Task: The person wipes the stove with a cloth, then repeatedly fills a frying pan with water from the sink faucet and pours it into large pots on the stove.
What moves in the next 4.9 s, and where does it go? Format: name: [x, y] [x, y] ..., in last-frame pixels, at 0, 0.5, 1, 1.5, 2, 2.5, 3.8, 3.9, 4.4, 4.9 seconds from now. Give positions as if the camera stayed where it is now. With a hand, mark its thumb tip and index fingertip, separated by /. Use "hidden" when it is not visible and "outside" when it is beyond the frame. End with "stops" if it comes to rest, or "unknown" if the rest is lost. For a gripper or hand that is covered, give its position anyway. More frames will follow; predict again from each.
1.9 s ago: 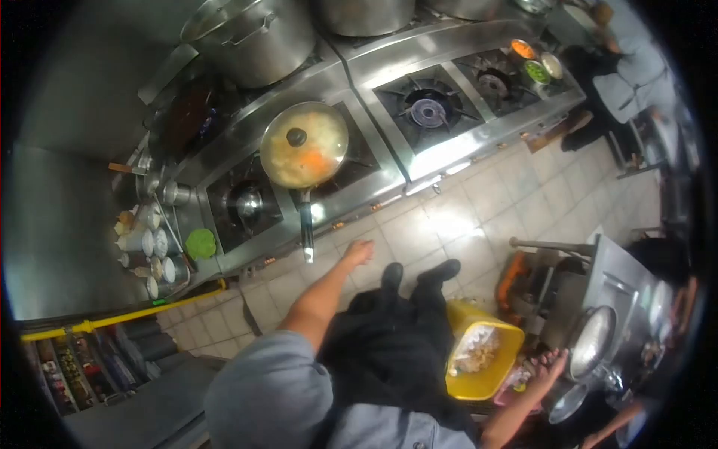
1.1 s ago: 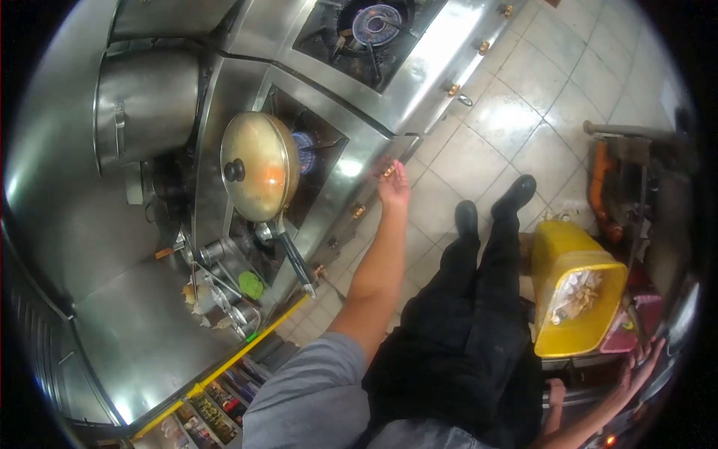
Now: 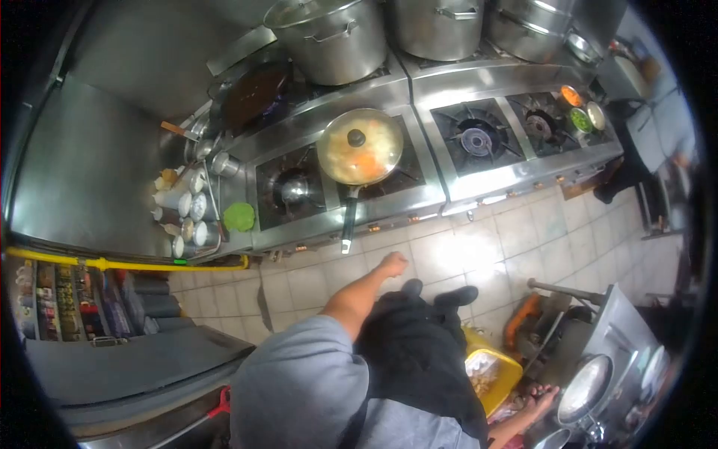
pan of food with glass lid: [360, 147] [360, 147] [359, 147] [365, 150] [365, 152] [374, 157] hidden hidden hidden hidden
left hand: [408, 264]/[405, 264] [400, 265]/[398, 266] [355, 212]/[346, 211] [371, 225]/[361, 226] [378, 221]/[369, 227] [424, 224]/[416, 210] [565, 382]/[560, 377] [568, 382]/[562, 376] stops
right hand: [560, 387]/[550, 387] [561, 389]/[551, 387] [559, 389]/[548, 388] [562, 392]/[551, 392] [554, 394]/[555, 390] [556, 388]/[547, 384] [556, 402]/[555, 395] stops

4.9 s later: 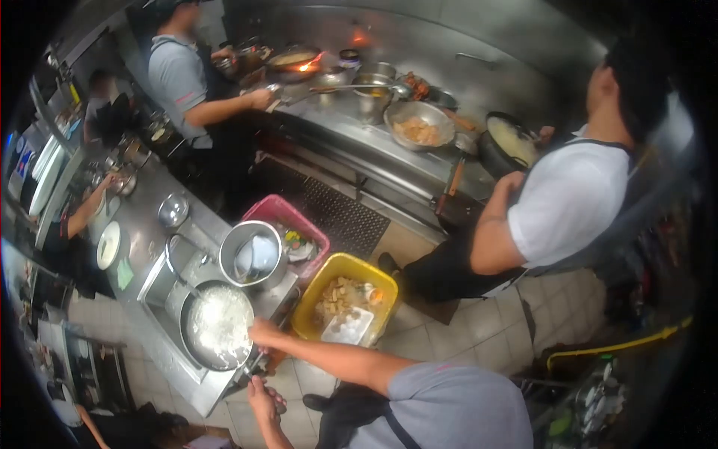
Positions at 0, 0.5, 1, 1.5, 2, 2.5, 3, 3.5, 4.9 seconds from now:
frying pan with red outside and black handle: [218, 326] [217, 328] [215, 331] [212, 331] [208, 330] [193, 350] [187, 444] outside hidden
left hand: [254, 378]/[264, 383] [269, 377]/[266, 380] [269, 380]/[266, 380] [266, 380]/[266, 384] [266, 375]/[263, 379] [260, 391]/[259, 395] outside outside unknown
right hand: [253, 331]/[258, 334] [249, 329]/[255, 337] [250, 329]/[252, 334] [250, 331]/[252, 334] [241, 328]/[251, 323] [228, 346]/[222, 342] [212, 423]/[207, 421] outside unknown

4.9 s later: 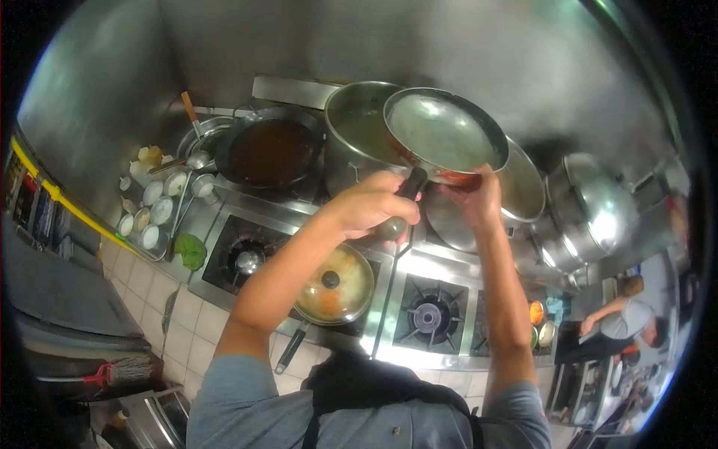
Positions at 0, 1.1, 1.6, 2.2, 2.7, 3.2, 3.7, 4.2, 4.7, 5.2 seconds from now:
frying pan with red outside and black handle: [445, 132] [425, 75] [389, 53] [595, 234] outside outside outside stops
left hand: [416, 218]/[419, 205] [438, 162]/[439, 152] [440, 149]/[436, 131] [513, 338]/[528, 316] outside outside [398, 402]/[395, 398] [410, 427]/[414, 423] [404, 420]/[405, 412] [403, 427]/[405, 421]
right hand: [476, 166]/[459, 162] [458, 77]/[459, 91] [413, 75]/[427, 67] [513, 381]/[507, 365] outside outside outside outside outside outside

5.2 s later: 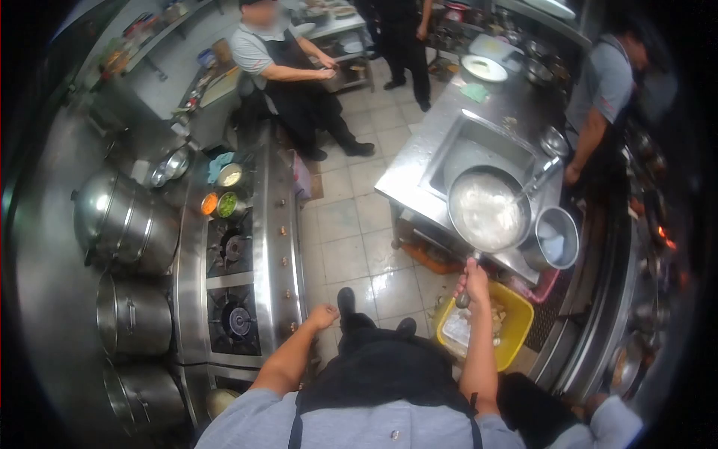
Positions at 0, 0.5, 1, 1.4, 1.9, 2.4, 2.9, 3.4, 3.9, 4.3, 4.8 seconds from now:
left hand: [338, 315]/[334, 312] [339, 314]/[336, 311] [339, 314]/[339, 313] [346, 309]/[345, 304] [346, 307]/[343, 298] [353, 294]/[349, 283] [343, 304]/[346, 292] [357, 300]/[353, 296] [343, 316]/[338, 312] [348, 309]/[343, 303] [343, 312]/[338, 307]

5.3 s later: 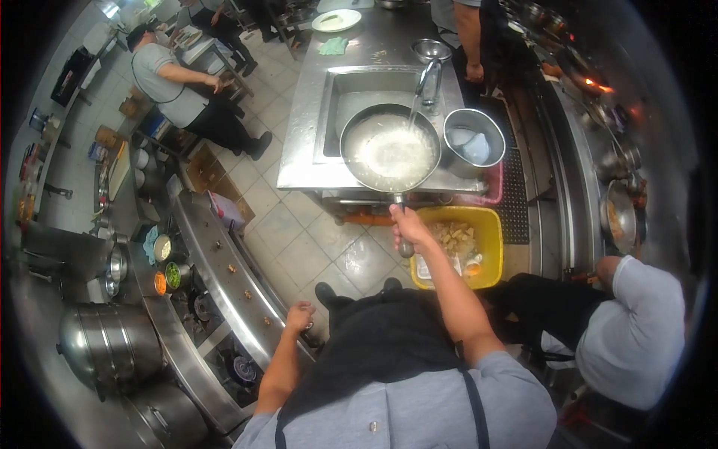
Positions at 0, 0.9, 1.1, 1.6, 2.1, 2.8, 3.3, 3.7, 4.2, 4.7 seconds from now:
left hand: [315, 308]/[310, 305] [323, 314]/[318, 309] [324, 314]/[317, 309] [323, 315]/[318, 311] [324, 314]/[318, 310] [326, 315]/[321, 311] [373, 216]/[389, 229] [390, 222]/[391, 235] stops
right hand: [393, 206]/[395, 218] [393, 206]/[394, 219] [392, 205]/[393, 219] [393, 206]/[394, 219] [393, 206]/[394, 219] [392, 205]/[393, 218] [382, 209]/[388, 218] [400, 194]/[405, 202] [410, 93]/[410, 81] [416, 202]/[418, 205]

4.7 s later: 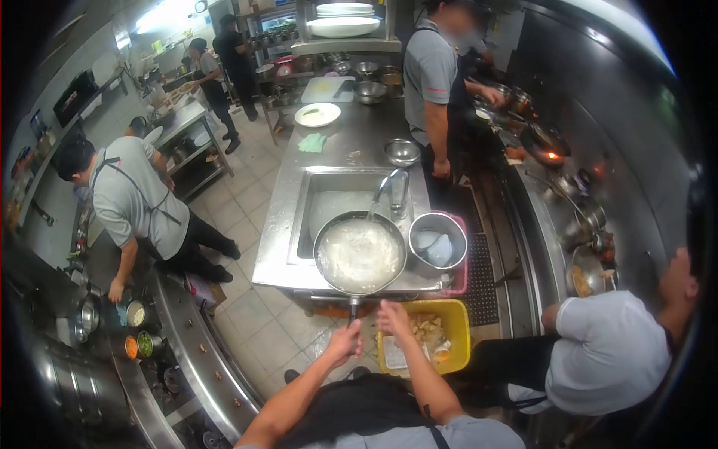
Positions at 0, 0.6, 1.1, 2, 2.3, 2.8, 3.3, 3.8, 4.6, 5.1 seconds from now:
frying pan with red outside and black handle: [360, 253] [358, 253] [359, 256] [311, 265] [250, 294] [156, 393] hidden hidden hidden hidden
left hand: [359, 321]/[360, 333] [355, 320]/[357, 332] [365, 325]/[358, 328] [341, 338]/[332, 341] [307, 362]/[302, 366] [230, 429]/[229, 430] unknown
right hand: [382, 305]/[385, 305] [376, 285]/[372, 277] [376, 289]/[373, 282] [339, 291]/[337, 278] [290, 311]/[284, 296] [193, 382]/[187, 377] [114, 445]/outside unknown

